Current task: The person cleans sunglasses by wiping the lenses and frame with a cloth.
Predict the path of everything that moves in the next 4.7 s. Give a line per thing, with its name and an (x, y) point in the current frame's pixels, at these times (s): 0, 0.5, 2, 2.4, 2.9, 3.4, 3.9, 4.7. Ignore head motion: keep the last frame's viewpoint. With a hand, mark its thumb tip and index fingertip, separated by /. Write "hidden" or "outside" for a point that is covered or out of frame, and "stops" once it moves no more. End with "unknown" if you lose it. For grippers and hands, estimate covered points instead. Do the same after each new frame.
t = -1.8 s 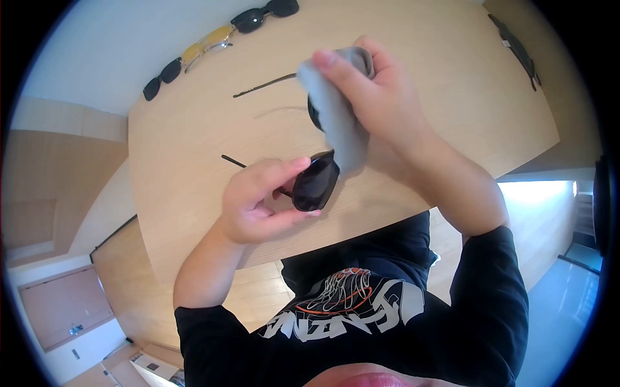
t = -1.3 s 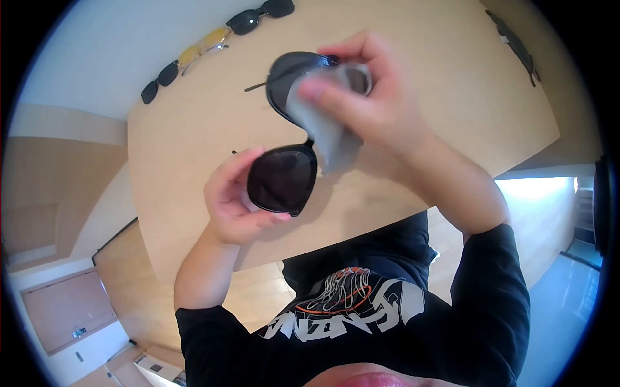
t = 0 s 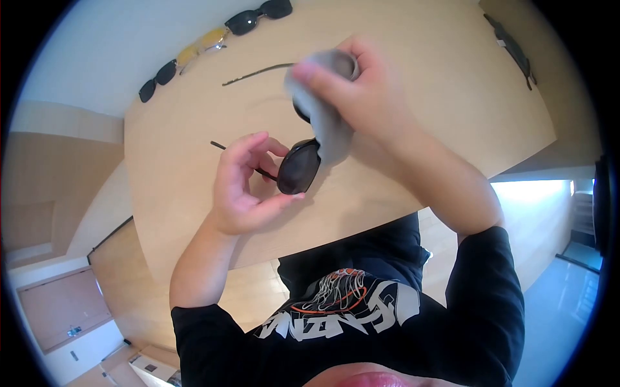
black round-lens sunglasses: (308, 147) (287, 132) (292, 129) (279, 118) (284, 126) (263, 125) (309, 149) (267, 152)
gray cleaning cloth: (325, 106) (316, 115) (321, 113) (327, 108) (331, 104) (326, 107) (343, 109) hidden
left hand: (299, 198)/(266, 134) (291, 192)/(236, 117) (279, 200)/(225, 107) (243, 198)/(229, 101) (242, 223)/(257, 108) (220, 220)/(246, 98) (226, 223)/(242, 99) (237, 147)/(253, 120)
right hand: (297, 80)/(324, 64) (287, 104)/(319, 52) (293, 116)/(309, 36) (311, 88)/(320, 40) (297, 109)/(310, 51) (302, 117)/(292, 54) (324, 115)/(297, 56) (301, 170)/(276, 175)

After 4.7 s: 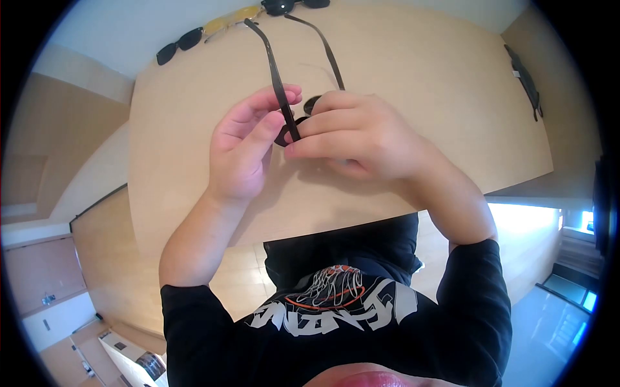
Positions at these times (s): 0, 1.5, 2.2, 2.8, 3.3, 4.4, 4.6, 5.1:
black round-lens sunglasses: (295, 126) (297, 82) (311, 96) (314, 103) (311, 93) (304, 89) (300, 79) (301, 84)
gray cleaning cloth: hidden (324, 159) (335, 122) (335, 124) (356, 97) (353, 97) (379, 75) (358, 91)
left hand: (268, 114)/(286, 93) (235, 126)/(245, 109) (222, 131)/(237, 122) (220, 130)/(237, 123) (197, 100)/(209, 103) (207, 92)/(221, 83) (202, 92)/(228, 58) (198, 96)/(213, 75)
right hand: (324, 151)/(303, 149) (298, 132)/(312, 114) (321, 83)/(337, 86) (320, 91)/(338, 90) (354, 49)/(367, 58) (326, 88)/(342, 78) (348, 71)/(361, 60) (335, 93)/(345, 68)

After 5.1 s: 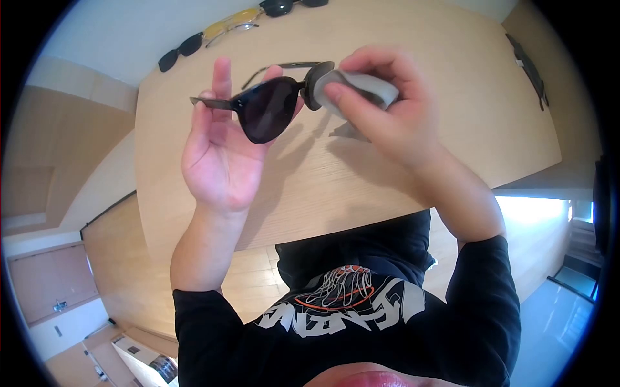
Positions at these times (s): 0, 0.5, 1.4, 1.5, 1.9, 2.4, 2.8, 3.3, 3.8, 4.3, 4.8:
black round-lens sunglasses: (299, 85) (328, 105) (324, 114) (326, 116) (326, 111) (318, 150) (317, 167) (321, 173) (312, 160) (320, 165) (310, 153)
gray cleaning cloth: (358, 89) (384, 50) (311, 71) (308, 75) (346, 74) (323, 90) (305, 101) (315, 100) (345, 82) (327, 104) (365, 80)
left hand: (197, 103)/(210, 82) (302, 169)/(302, 164) (319, 179)/(317, 178) (321, 181)/(321, 182) (327, 195)/(327, 174) (264, 114)/(304, 102) (284, 149)/(302, 96) (287, 146)/(296, 103) (276, 132)/(284, 99) (286, 134)/(282, 109) (275, 120)/(283, 107)
right hand: (335, 92)/(344, 66) (397, 30)/(398, 20) (335, 78)/(327, 62) (335, 73)/(330, 60) (342, 62)/(345, 48) (339, 86)/(338, 69) (327, 106)/(327, 88) (337, 110)/(329, 80) (380, 68)/(397, 36) (329, 94)/(331, 61) (393, 49)/(421, 22)

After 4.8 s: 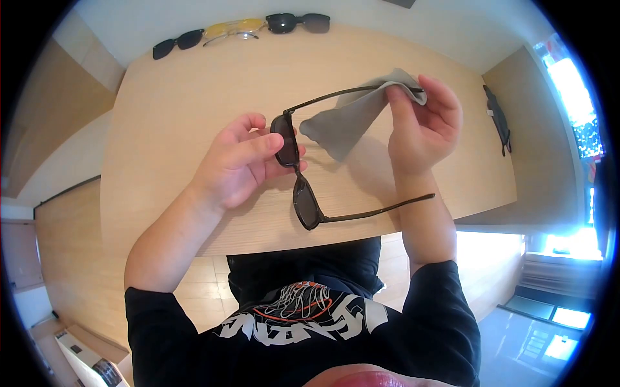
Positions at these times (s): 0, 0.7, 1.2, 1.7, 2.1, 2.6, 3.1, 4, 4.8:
black round-lens sunglasses: (296, 169) (302, 182) (308, 205) (278, 187) (252, 200) (262, 210) (261, 218) (278, 223) (293, 232)
gray cleaning cloth: (356, 114) (360, 131) (338, 146) (345, 134) (372, 172) (300, 191) (302, 205) (310, 213) (308, 216)
left hand: (271, 132)/(276, 122) (286, 162)/(295, 111) (290, 134)/(301, 130) (218, 136)/(236, 133) (175, 125)/(226, 126) (170, 147)/(223, 138) (217, 124)/(246, 141) (276, 113)/(277, 145) (292, 193)/(258, 178)
right hand: (387, 92)/(418, 75) (377, 122)/(406, 120) (376, 130)/(394, 108) (350, 111)/(347, 80) (378, 126)/(361, 108) (264, 171)/(277, 149) (254, 190)/(256, 162) (259, 194)/(257, 163) (266, 202)/(257, 177)

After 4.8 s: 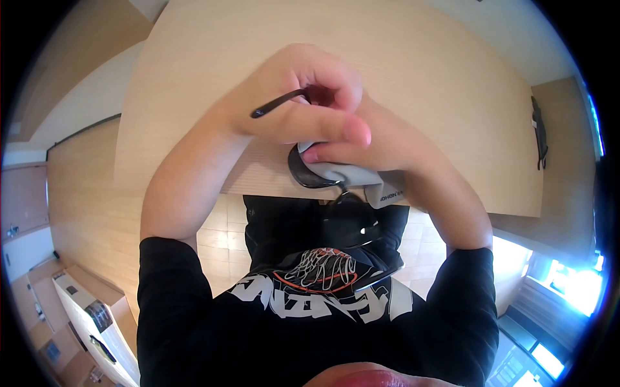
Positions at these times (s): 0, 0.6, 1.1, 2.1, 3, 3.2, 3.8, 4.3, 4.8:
black round-lens sunglasses: (341, 190) (320, 191) (319, 184) (330, 149) (324, 171) (320, 167) (325, 121) (310, 81) (385, 122)
gray cleaning cloth: (354, 176) (366, 192) (359, 189) (311, 130) (315, 155) (317, 153) (336, 84) (468, 93) (356, 107)
left hand: (366, 138)/(317, 119) (281, 107)/(327, 103) (309, 54)/(335, 92) (278, 39)/(301, 70) (243, 153)/(304, 97) (196, 157)/(292, 99) (209, 56)/(261, 61) outside/(220, 30) (214, 32)/(278, 78)
right hand: (311, 153)/(304, 124) (291, 165)/(289, 118) (295, 155)/(304, 118) (314, 124)/(308, 119) (298, 133)/(300, 133) (293, 130)/(307, 136) (354, 74)/(343, 68) (498, 105)/(490, 80) (363, 128)/(351, 102)

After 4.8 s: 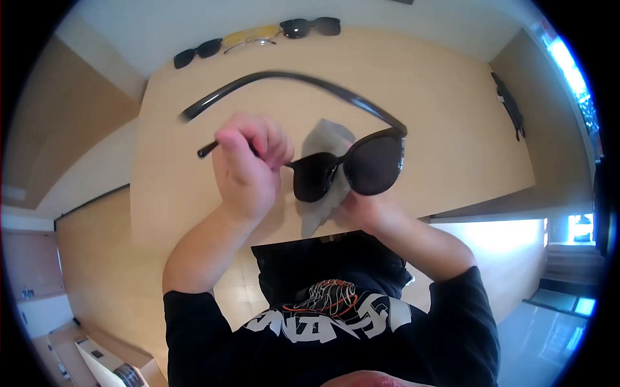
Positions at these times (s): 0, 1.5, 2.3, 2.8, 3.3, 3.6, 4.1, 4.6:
black round-lens sunglasses: (341, 160) (338, 123) (332, 136) (343, 134) (345, 129) (356, 124) (329, 131) (327, 125)
gray cleaning cloth: (326, 150) (355, 177) (335, 164) (326, 169) (321, 149) (329, 150) (344, 173) (337, 177)
left hand: (206, 124)/(258, 146) (234, 155)/(258, 176) (305, 199)/(294, 204) (280, 175)/(287, 196) (265, 189)/(287, 196) (282, 159)/(311, 144) (322, 133)/(324, 131) (315, 126)/(316, 123)
right hand: (336, 166)/(323, 146) (384, 160)/(346, 129) (343, 136)/(320, 146) (349, 140)/(312, 132) (352, 136)/(319, 121) (365, 127)/(345, 120) (350, 133)/(341, 140) (338, 134)/(322, 142)

